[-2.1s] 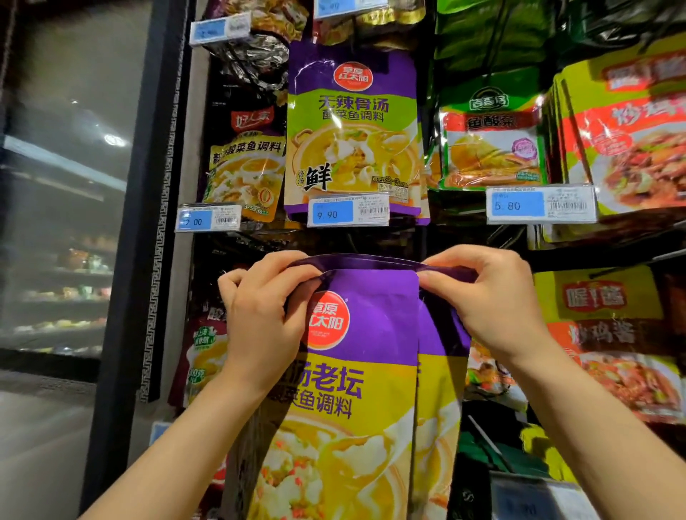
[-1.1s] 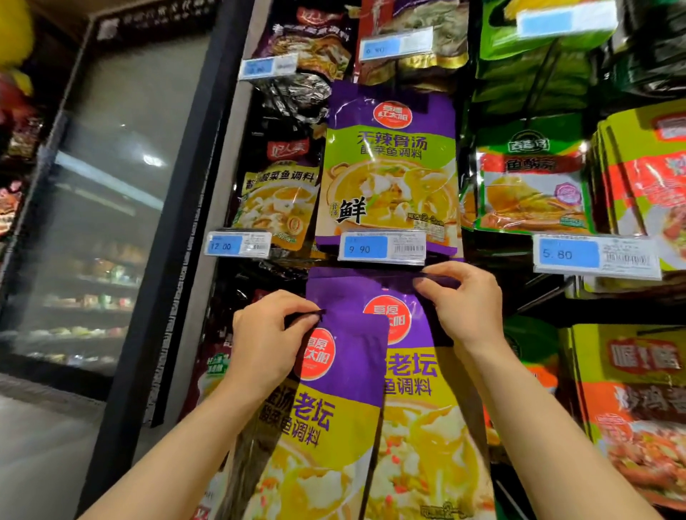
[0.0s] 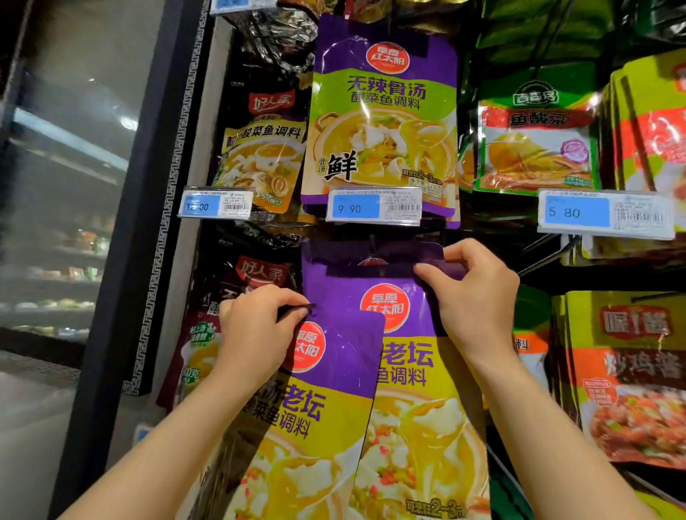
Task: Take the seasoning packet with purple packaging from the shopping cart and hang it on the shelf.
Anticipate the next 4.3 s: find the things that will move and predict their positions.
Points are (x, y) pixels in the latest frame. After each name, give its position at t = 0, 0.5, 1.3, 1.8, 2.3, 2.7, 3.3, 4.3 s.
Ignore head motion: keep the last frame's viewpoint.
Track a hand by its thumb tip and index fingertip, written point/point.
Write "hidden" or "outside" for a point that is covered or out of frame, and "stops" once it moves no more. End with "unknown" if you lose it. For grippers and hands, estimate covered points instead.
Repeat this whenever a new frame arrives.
purple and yellow seasoning packet: (409, 388) (379, 338) (380, 285) hidden hidden hidden hidden hidden
purple and yellow seasoning packet: (305, 431) (311, 485) (347, 455) (363, 363) (361, 348) (362, 356) (361, 367) (374, 342)
left hand: (304, 304)/(306, 302) (324, 353)/(330, 346) (331, 311)/(333, 292) (314, 272)/(279, 243) (304, 263)/(298, 230) (312, 264)/(303, 233) (330, 293)/(318, 269) (354, 379)/(353, 340)
right hand: (420, 260)/(434, 262) (428, 305)/(428, 313) (411, 313)/(412, 314) (430, 231)/(430, 231) (421, 223)/(421, 226) (424, 230)/(426, 221) (404, 277)/(419, 245) (394, 411)/(391, 350)

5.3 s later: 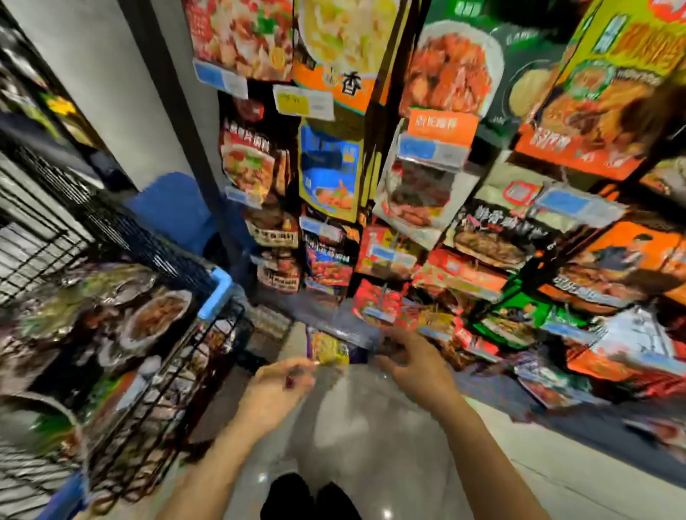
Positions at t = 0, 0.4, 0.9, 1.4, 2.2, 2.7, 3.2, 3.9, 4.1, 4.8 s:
purple and yellow seasoning packet: (333, 347) (333, 347) (330, 348) (343, 350) (432, 245) (360, 46) outside outside outside outside
left hand: (316, 380)/(318, 377) (312, 386)/(314, 380) (327, 359)/(327, 350) (335, 350)/(340, 338) (369, 173)/(385, 176) outside unknown
right hand: (373, 360)/(379, 335) (357, 378)/(360, 373) (354, 351)/(354, 353) (348, 343)/(350, 347) (532, 197)/(527, 183) outside unknown

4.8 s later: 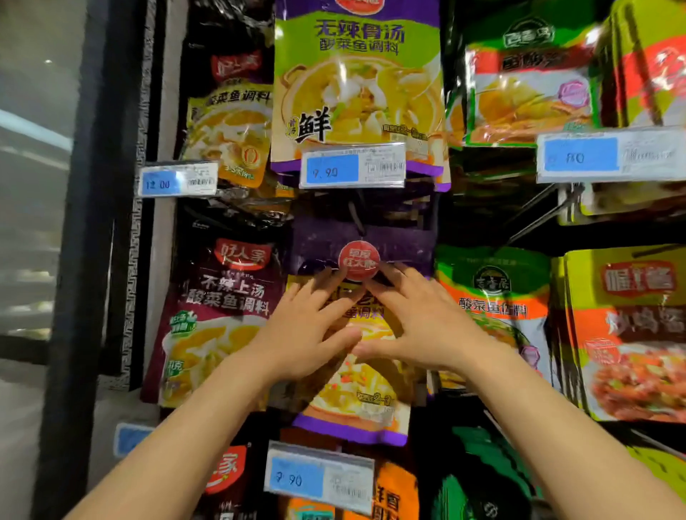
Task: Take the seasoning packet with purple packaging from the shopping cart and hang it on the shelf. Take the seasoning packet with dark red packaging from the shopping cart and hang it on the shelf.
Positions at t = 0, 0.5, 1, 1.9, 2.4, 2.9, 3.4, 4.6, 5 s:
left hand: (362, 327)/(365, 285) (360, 362)/(363, 307) (283, 363)/(284, 356) unknown
right hand: (351, 347)/(357, 272) (374, 360)/(375, 299) (306, 380)/(304, 338) unknown

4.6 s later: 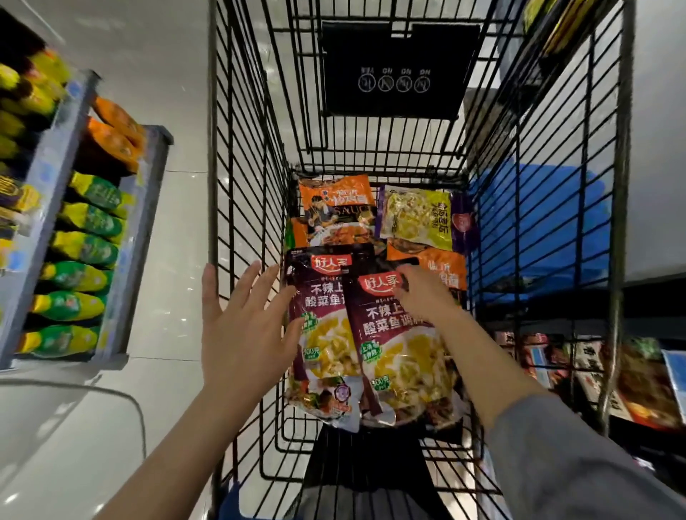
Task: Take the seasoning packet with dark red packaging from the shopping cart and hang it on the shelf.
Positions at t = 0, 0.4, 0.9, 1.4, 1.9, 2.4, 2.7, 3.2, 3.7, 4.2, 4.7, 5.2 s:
dark red seasoning packet: (399, 345) (399, 355) (410, 386) (415, 391) (424, 407) outside outside hidden hidden hidden hidden hidden
dark red seasoning packet: (327, 316) (325, 305) (338, 315) (338, 317) (349, 328) (362, 450) outside hidden hidden hidden hidden hidden
left hand: (297, 318)/(283, 293) (304, 319)/(293, 291) (345, 257)/(340, 238) (331, 267)/(322, 239) (346, 261)/(350, 259) (357, 397)/(377, 398) unknown
right hand: (393, 288)/(399, 269) (391, 286)/(389, 260) (417, 325)/(406, 320) (436, 336)/(424, 329) (460, 375)/(445, 360) outside unknown

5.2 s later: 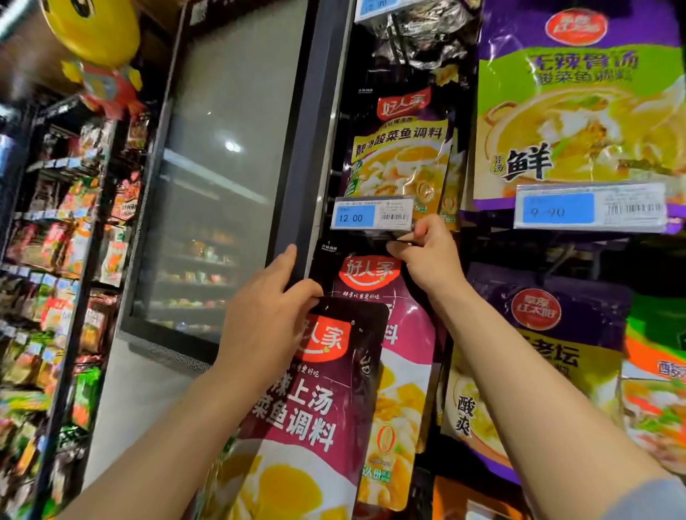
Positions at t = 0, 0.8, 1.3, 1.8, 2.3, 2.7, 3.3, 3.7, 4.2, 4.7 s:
dark red seasoning packet: (399, 370) (380, 367) (383, 333) (386, 363) hidden hidden hidden hidden hidden hidden
dark red seasoning packet: (298, 429) (280, 480) (304, 480) outside (347, 439) (381, 392) (381, 370) (376, 375) (374, 369) (378, 377)
left hand: (311, 311)/(312, 302) (305, 329)/(314, 325) (304, 341)/(311, 340) (286, 342)/(288, 341) (332, 250)/(339, 243) (383, 306)/(365, 263) (389, 311)/(355, 262) (387, 293)/(353, 252) (404, 346)/(371, 287) (398, 373)/(366, 301)
right hand: (388, 244)/(417, 236) (347, 382)/(343, 321) (354, 395)/(337, 345) (373, 324)/(362, 310) (399, 272)/(383, 244) (423, 258)/(409, 250) (427, 246)/(420, 238) (416, 242)/(413, 232) (420, 249)/(417, 246) (398, 312)/(403, 261)

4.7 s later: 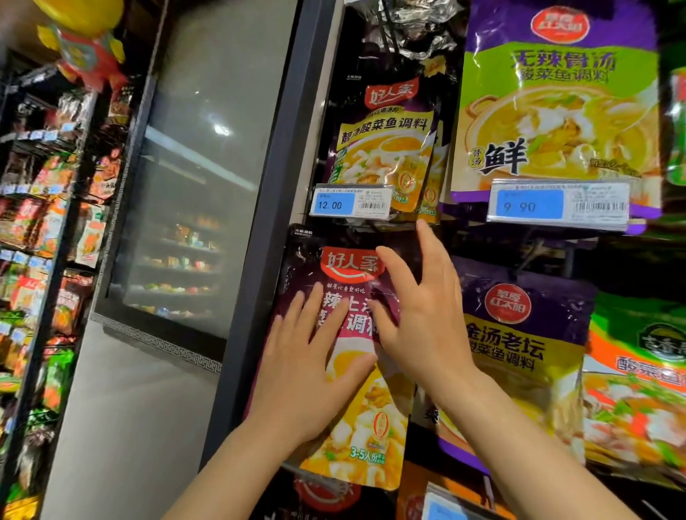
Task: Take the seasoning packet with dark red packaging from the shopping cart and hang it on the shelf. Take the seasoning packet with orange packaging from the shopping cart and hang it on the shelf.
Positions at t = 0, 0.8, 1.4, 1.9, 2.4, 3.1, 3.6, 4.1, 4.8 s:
dark red seasoning packet: (345, 359) (356, 345) (312, 389) hidden hidden hidden hidden hidden hidden
left hand: (368, 358)/(341, 287) (350, 394)/(344, 337) outside unknown
right hand: (372, 299)/(380, 249) (339, 375)/(355, 314) outside unknown

